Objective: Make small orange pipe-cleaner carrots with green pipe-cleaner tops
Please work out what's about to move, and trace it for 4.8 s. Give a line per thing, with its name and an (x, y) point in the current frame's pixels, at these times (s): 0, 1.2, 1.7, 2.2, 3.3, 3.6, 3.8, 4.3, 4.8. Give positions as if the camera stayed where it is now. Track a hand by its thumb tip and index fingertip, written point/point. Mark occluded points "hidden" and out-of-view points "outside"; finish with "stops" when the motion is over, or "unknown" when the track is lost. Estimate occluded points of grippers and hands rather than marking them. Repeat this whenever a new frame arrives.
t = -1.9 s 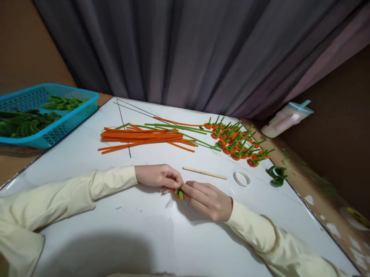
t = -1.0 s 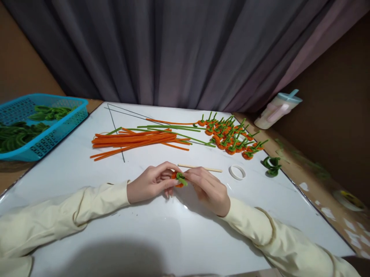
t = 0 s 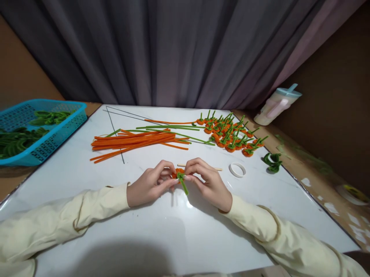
left hand: (177, 180)/(174, 175) (175, 180)/(176, 184) (175, 179)/(175, 183) (175, 177)/(176, 182) (177, 186)/(173, 188) (170, 187)/(175, 180) (170, 188)/(175, 182) (169, 194)/(175, 186) (171, 190)/(179, 185)
right hand: (187, 175)/(185, 178) (184, 175)/(186, 179) (185, 177)/(179, 180) (185, 183)/(177, 183) (185, 180)/(177, 181) (182, 185)/(180, 186) (181, 189)/(179, 187) (188, 188)/(183, 187) (189, 188)/(184, 187)

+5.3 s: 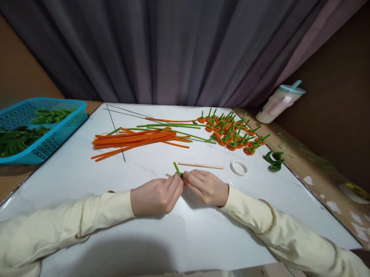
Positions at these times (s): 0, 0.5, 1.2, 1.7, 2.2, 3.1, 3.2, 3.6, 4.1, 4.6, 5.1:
orange pipe-cleaner carrot with green top: (182, 177) (183, 184) (178, 175) (178, 180) (181, 172) (178, 170) (178, 170) (181, 170) (180, 164) (175, 170) (173, 168)
left hand: (177, 190)/(182, 181) (167, 195)/(182, 191) (179, 185)/(181, 171) (180, 188)/(185, 172) (179, 180)/(183, 166) (178, 175)/(178, 170) (177, 176)/(178, 170) (179, 173)/(180, 165) (179, 161)/(176, 167) (178, 161)/(175, 169) (178, 157)/(179, 164)
right hand: (188, 186)/(185, 186) (193, 191)/(186, 189) (190, 179)/(188, 181) (185, 180)/(182, 179) (189, 170)/(184, 166) (175, 177)/(179, 167) (174, 177)/(179, 168) (177, 174)/(183, 169) (183, 167)/(179, 158) (177, 175)/(178, 167) (182, 171)/(178, 168)

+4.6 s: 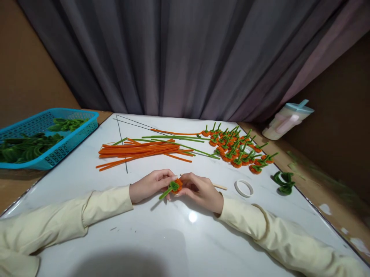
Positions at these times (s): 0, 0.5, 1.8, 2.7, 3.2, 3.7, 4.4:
left hand: (179, 177)/(176, 185) (179, 173)/(180, 180) (178, 185)/(173, 184) (174, 171)/(177, 173) (180, 182)/(184, 186) (180, 185)/(180, 184) (180, 184)/(180, 180)
right hand: (177, 192)/(179, 183) (182, 188)/(178, 184) (179, 183)/(182, 186) (183, 180)/(182, 185) (184, 187)/(180, 189) (182, 186)/(182, 189) (180, 185)/(181, 189)

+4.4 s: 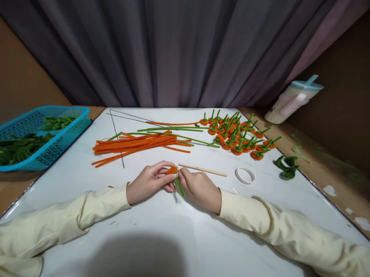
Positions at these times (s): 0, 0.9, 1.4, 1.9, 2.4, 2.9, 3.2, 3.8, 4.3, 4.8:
left hand: (177, 175)/(177, 171) (176, 183)/(174, 175) (176, 184)/(175, 175) (176, 185)/(174, 176) (177, 181)/(176, 176) (170, 174)/(172, 171) (174, 178)/(171, 187) (173, 172)/(169, 183) (175, 169)/(173, 177) (175, 177)/(174, 182)
right hand: (179, 176)/(180, 180) (178, 170)/(182, 179) (176, 172)/(178, 180) (177, 166)/(182, 180) (175, 170)/(183, 181) (185, 167)/(186, 179) (183, 170)/(186, 182) (183, 170)/(185, 182) (180, 174)/(183, 185) (183, 178)/(178, 179)

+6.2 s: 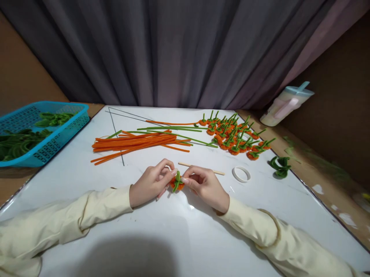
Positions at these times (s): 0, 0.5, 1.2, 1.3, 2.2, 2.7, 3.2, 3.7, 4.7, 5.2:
wooden stick: (202, 168) (202, 168) (202, 168) (202, 168) (202, 168) (202, 168) (202, 168) (202, 168) (213, 169) (214, 242)
left hand: (176, 171)/(173, 176) (173, 183)/(172, 187) (172, 184)/(173, 189) (171, 185)/(173, 190) (175, 176)/(172, 182) (175, 174)/(170, 181) (184, 178)/(180, 179) (181, 186)/(181, 182) (177, 183)/(181, 178) (173, 187)/(180, 182)
right hand: (181, 177)/(184, 183) (180, 178)/(183, 184) (192, 184)/(178, 188) (192, 184)/(179, 189) (178, 189)/(180, 190) (185, 185)/(184, 192) (194, 187)/(185, 187) (194, 186)/(186, 187) (209, 170)/(200, 167) (193, 200)/(183, 185)

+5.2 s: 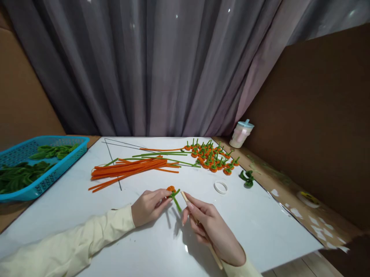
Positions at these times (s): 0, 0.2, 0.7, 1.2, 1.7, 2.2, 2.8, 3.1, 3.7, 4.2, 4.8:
orange pipe-cleaner carrot with green top: (172, 193) (173, 196) (174, 198) (175, 202) (174, 207) (174, 207) (173, 206) (173, 200) (174, 202) (174, 201) (174, 196)
wooden stick: (200, 227) (195, 232) (193, 235) (195, 241) (192, 235) (197, 226) (202, 217) (204, 213) (195, 189) (198, 192) (198, 192)
left hand: (169, 200)/(174, 195) (168, 204)/(177, 199) (170, 207)/(177, 202) (172, 209)/(175, 206) (173, 208)/(174, 206) (174, 207)/(173, 203) (174, 207)/(177, 198) (174, 201)/(177, 198) (175, 200)/(171, 203) (175, 200)/(169, 203) (176, 196)/(174, 192)
right hand: (185, 202)/(177, 197) (177, 203)/(169, 200) (177, 208)/(170, 199) (178, 211)/(172, 198) (183, 216)/(171, 197) (192, 228)/(173, 199) (195, 223)/(173, 201) (199, 210)/(187, 192) (187, 192)/(180, 188) (182, 198)/(177, 201) (181, 195)/(176, 196)

